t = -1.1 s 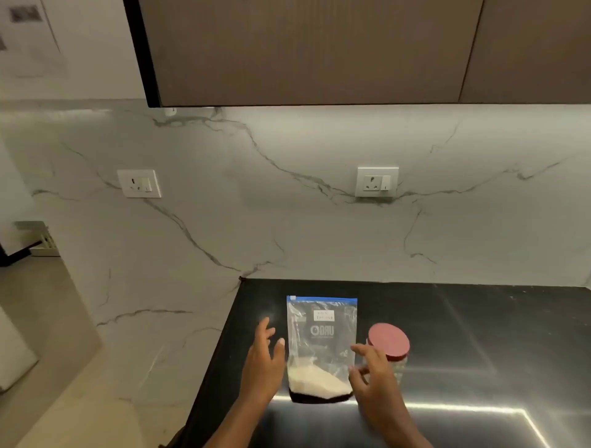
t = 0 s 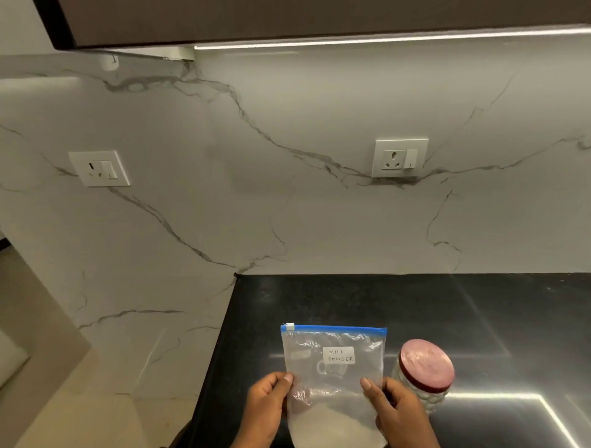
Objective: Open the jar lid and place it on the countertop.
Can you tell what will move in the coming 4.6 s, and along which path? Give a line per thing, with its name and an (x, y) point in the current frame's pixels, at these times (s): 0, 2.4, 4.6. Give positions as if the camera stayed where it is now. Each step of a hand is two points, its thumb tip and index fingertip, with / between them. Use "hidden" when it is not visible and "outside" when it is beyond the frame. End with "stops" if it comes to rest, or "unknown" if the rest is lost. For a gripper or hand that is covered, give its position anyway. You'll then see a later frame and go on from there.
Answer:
clear zip bag of white powder: (334, 390) (297, 361) (297, 361)
clear textured jar: (419, 388) (378, 406) (357, 295)
red jar lid: (427, 365) (388, 374) (372, 242)
left hand: (290, 378)/(301, 385) (372, 387)/(361, 357) (339, 270)/(379, 277)
right hand: (360, 383)/(365, 400) (380, 398)/(414, 351) (354, 262)/(355, 218)

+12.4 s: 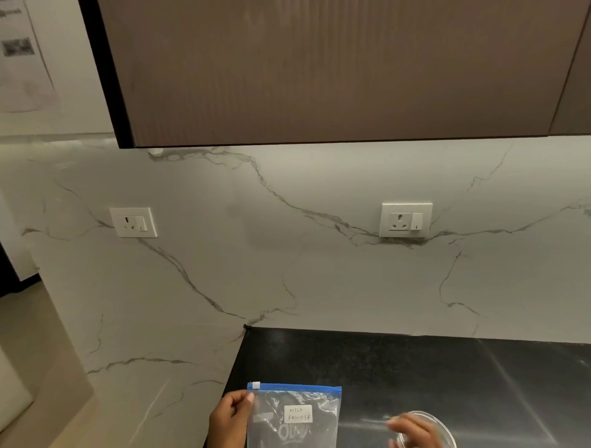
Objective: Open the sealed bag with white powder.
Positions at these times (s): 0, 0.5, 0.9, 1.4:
clear zip bag of white powder: (294, 425) (324, 436) outside outside
left hand: (256, 398)/(255, 398) (284, 421)/(287, 419) (284, 428)/(285, 422) (292, 440)/(291, 440)
right hand: (384, 397)/(378, 399) (373, 447)/outside outside/(367, 435) (286, 423)/(290, 410)

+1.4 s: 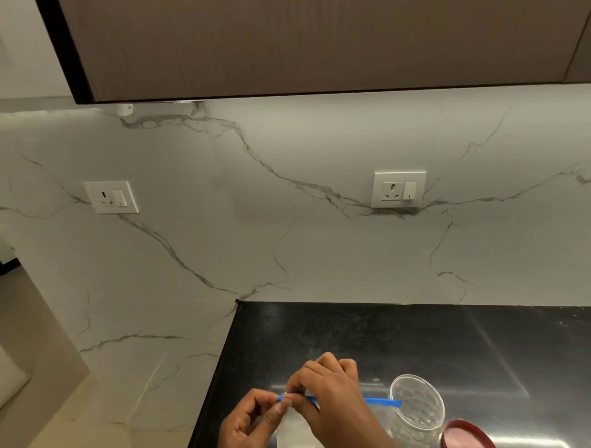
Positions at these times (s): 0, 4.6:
clear zip bag of white powder: (309, 434) (336, 424)
left hand: (286, 407)/(284, 407) outside
right hand: (279, 392)/(283, 379) (356, 386)/(359, 388)

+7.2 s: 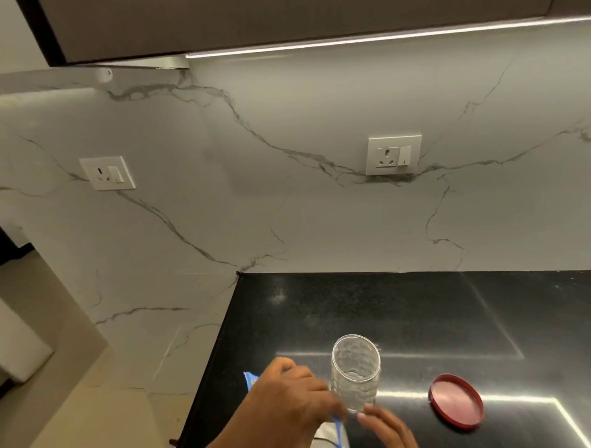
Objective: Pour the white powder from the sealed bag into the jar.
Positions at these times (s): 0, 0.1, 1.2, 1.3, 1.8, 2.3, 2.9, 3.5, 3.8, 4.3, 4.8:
clear zip bag of white powder: (325, 436) (345, 432) (440, 328) (442, 332) (436, 335) (430, 310) (437, 310) (430, 312) (422, 313) (407, 311) (398, 312)
left hand: (338, 432)/(336, 444) (355, 417)/(358, 418) (432, 279)/(433, 277) (454, 299)/(441, 283) (469, 265)/(464, 265) (424, 250)/(412, 260) (401, 260)/(391, 271) (371, 273)/(370, 280) (351, 278)/(352, 286) (333, 284)/(336, 292) (320, 292)/(326, 299)

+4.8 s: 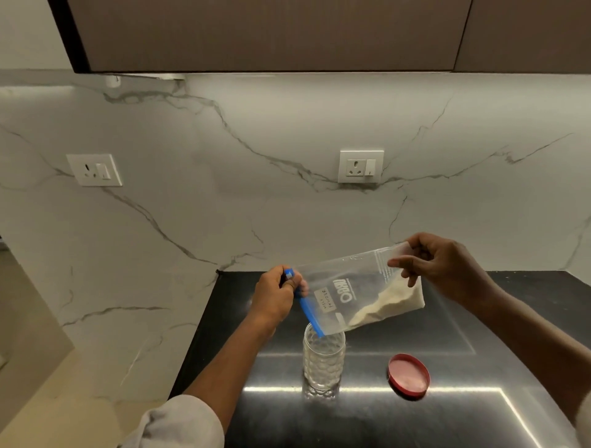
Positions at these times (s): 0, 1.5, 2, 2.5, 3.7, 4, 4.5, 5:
right hand: (392, 266)/(399, 257) (409, 237)/(403, 247) (410, 233)/(400, 242) (403, 233)/(393, 241) (398, 232)/(387, 240) (396, 232)/(385, 238) (395, 233)/(383, 238) (391, 235)/(381, 240)

